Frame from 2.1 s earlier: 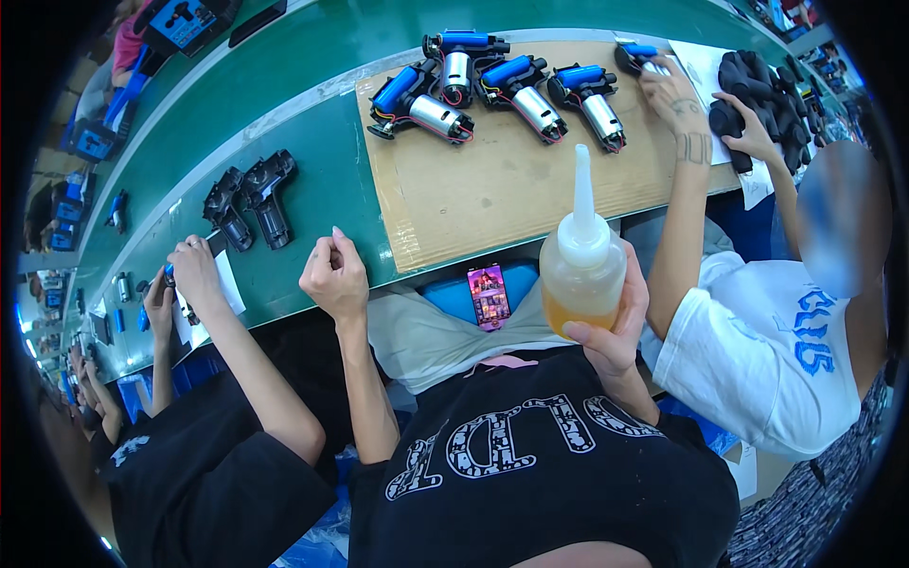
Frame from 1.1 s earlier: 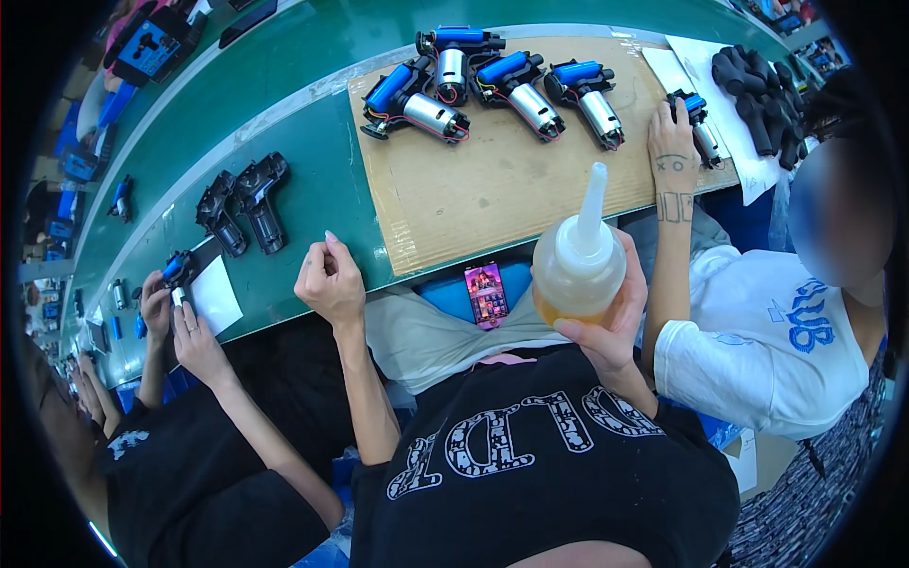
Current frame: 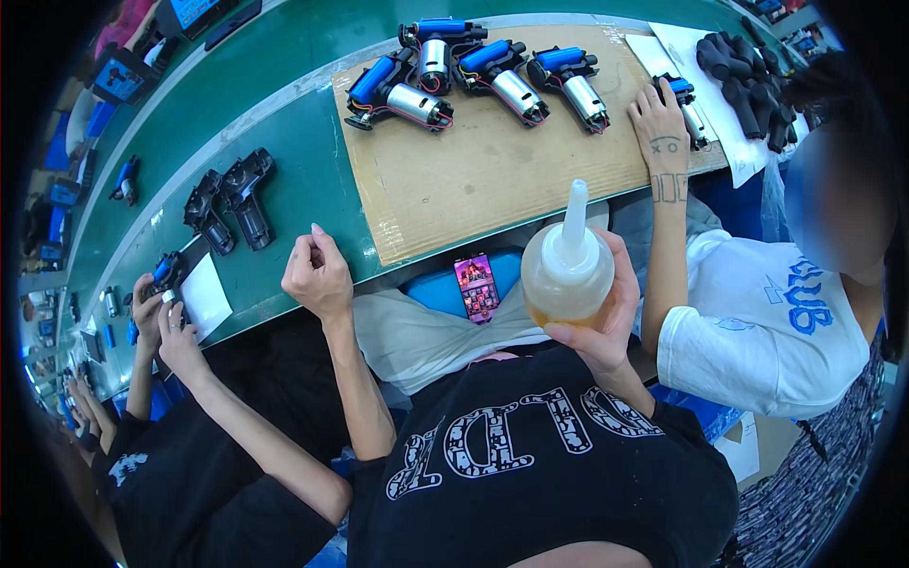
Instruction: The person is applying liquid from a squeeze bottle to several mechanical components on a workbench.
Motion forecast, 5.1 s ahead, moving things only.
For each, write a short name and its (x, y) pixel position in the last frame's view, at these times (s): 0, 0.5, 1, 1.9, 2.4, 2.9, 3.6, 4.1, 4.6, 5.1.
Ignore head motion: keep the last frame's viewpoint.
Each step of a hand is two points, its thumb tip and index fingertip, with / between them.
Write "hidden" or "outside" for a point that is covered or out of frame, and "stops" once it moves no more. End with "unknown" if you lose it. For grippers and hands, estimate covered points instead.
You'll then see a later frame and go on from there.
squeeze bottle of amber liquid: (567, 273) (567, 268) (562, 268) (572, 275) (574, 281) (577, 275) (624, 274) (612, 263) (608, 298) (609, 297)
motor assembly with blue battery: (126, 179) (126, 179) (126, 179) (126, 179) (126, 179) (126, 179) (238, 68) (262, 85) (291, 184) (294, 227)
left hand: (315, 226)/(321, 247) (316, 225)/(322, 246) (316, 225)/(322, 247) (313, 225)/(319, 247) (311, 224)/(319, 247) (310, 224)/(316, 244) (246, 72)/(228, 90) (268, 112)/(244, 94) (296, 215)/(261, 205) (312, 252)/(277, 251)
right hand: (547, 334)/(573, 231) (545, 337)/(574, 219) (544, 329)/(570, 226) (552, 335)/(578, 235) (553, 342)/(587, 234) (556, 332)/(581, 233) (594, 320)/(632, 237) (599, 305)/(619, 228) (590, 348)/(616, 256) (589, 350)/(616, 257)

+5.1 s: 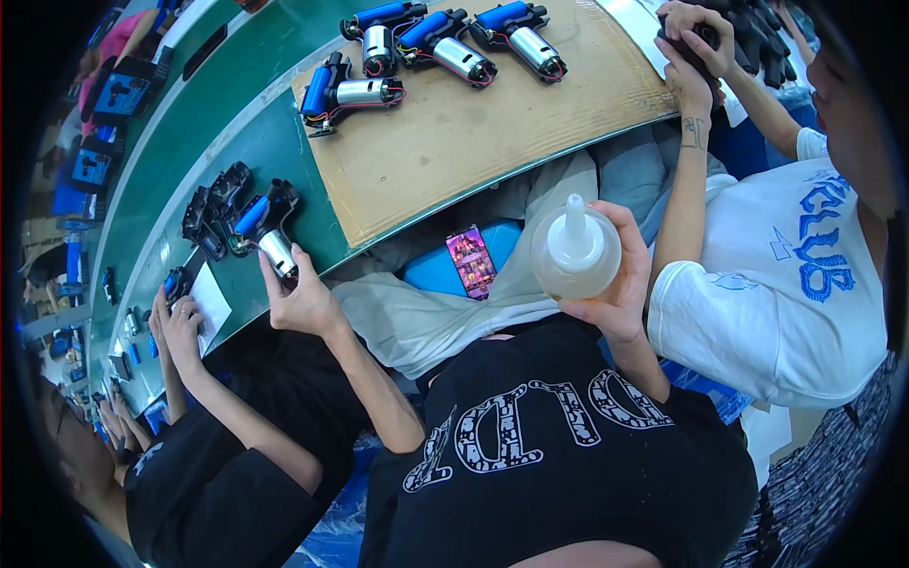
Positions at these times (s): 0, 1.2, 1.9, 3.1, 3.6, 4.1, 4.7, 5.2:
squeeze bottle of amber liquid: (575, 251) (591, 252) (562, 241) (467, 243) (436, 239) (397, 245) (396, 242) (382, 239)
motor assembly with blue battery: (270, 226) (296, 208) (296, 208) (338, 195) (341, 190) stops
left hand: (294, 246)/(263, 250) (358, 119)/(370, 80) (340, 218)/(312, 203) (325, 242)/(302, 232) (328, 238)/(307, 227) (333, 234)/(310, 229) stops
right hand: (558, 312)/(580, 207) (569, 309)/(592, 207) (549, 299)/(570, 201) (478, 289)/(477, 205) (449, 273)/(438, 197) (419, 264)/(393, 214) (415, 258)/(387, 214) (406, 256)/(372, 209)

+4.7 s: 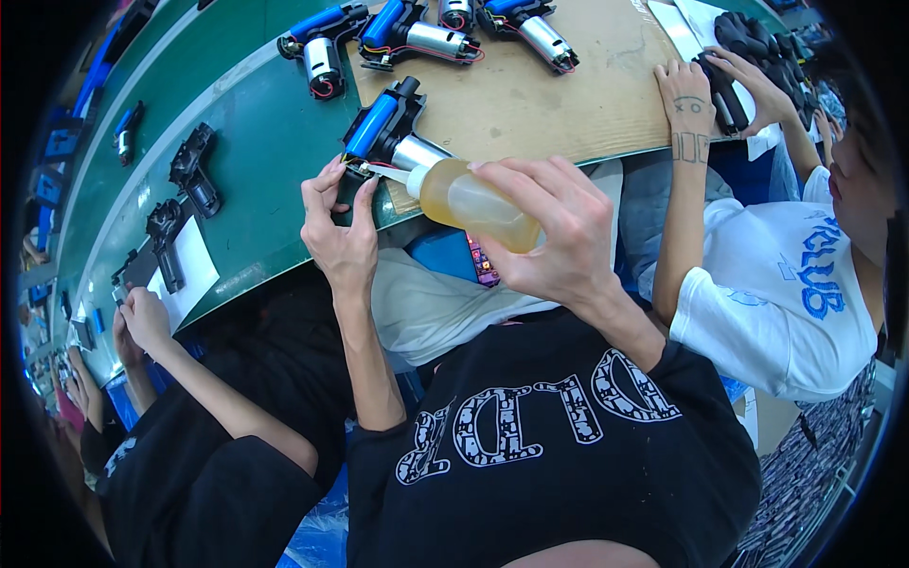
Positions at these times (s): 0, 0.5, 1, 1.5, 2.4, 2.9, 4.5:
squeeze bottle of amber liquid: (476, 203) (463, 197) (476, 200) (486, 202) (529, 193) (530, 194) hidden
right hand: (486, 224)/(478, 170) (481, 220)/(465, 162) (491, 220)/(478, 164) (493, 227)/(497, 169) (526, 234)/(542, 157) (528, 237)/(541, 160) unknown

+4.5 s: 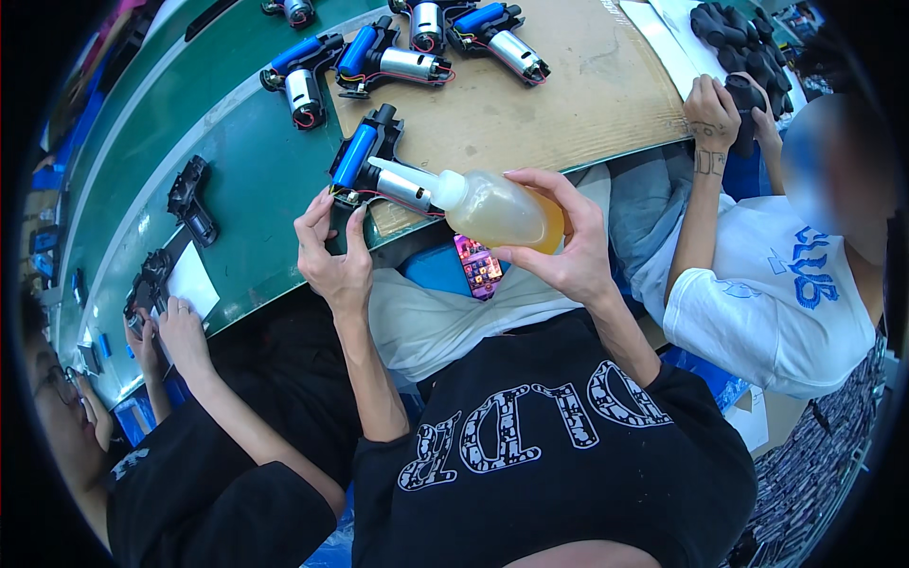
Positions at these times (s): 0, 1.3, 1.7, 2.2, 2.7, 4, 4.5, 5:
squeeze bottle of amber liquid: hidden (501, 209) (501, 207) (501, 206) (494, 214) (429, 208) (445, 188) (544, 181)
left hand: (358, 209)/(328, 201) (359, 209)/(329, 201) (358, 209)/(328, 201) (358, 208)/(328, 200) (357, 208)/(310, 186) (362, 206)/(339, 170) (360, 209)/(335, 173) (399, 205)/(427, 163)

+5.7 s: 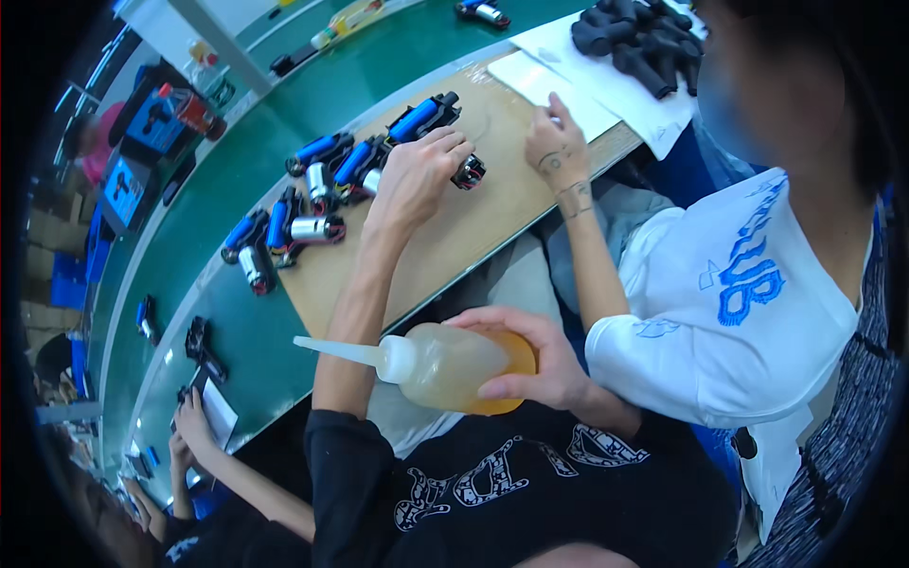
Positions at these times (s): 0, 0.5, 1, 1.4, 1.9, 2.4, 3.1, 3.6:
squeeze bottle of amber liquid: (457, 368) (412, 181) (322, 330) (331, 337) (299, 439) (301, 408) (419, 285) (422, 315)
motor assembly with blue battery: (435, 136) (449, 122) stops
motor assembly with blue battery: (483, 13) (483, 13) (521, 10) outside (263, 318) (291, 353) (309, 333) (321, 310)
left hand: (446, 164)/(463, 149) (345, 206)/(374, 148) (346, 290)/(285, 295) (353, 316)/(298, 323) (319, 434)/(257, 429) (327, 398)/(262, 383) (337, 327)/(332, 287) (339, 326)/(346, 301)
right hand: (476, 402)/(450, 323) (420, 221)/(438, 159) (527, 25)/(532, 2) outside (313, 319)/(285, 285) (356, 350)/(322, 310) (424, 344)/(437, 262) (436, 372)/(441, 289)

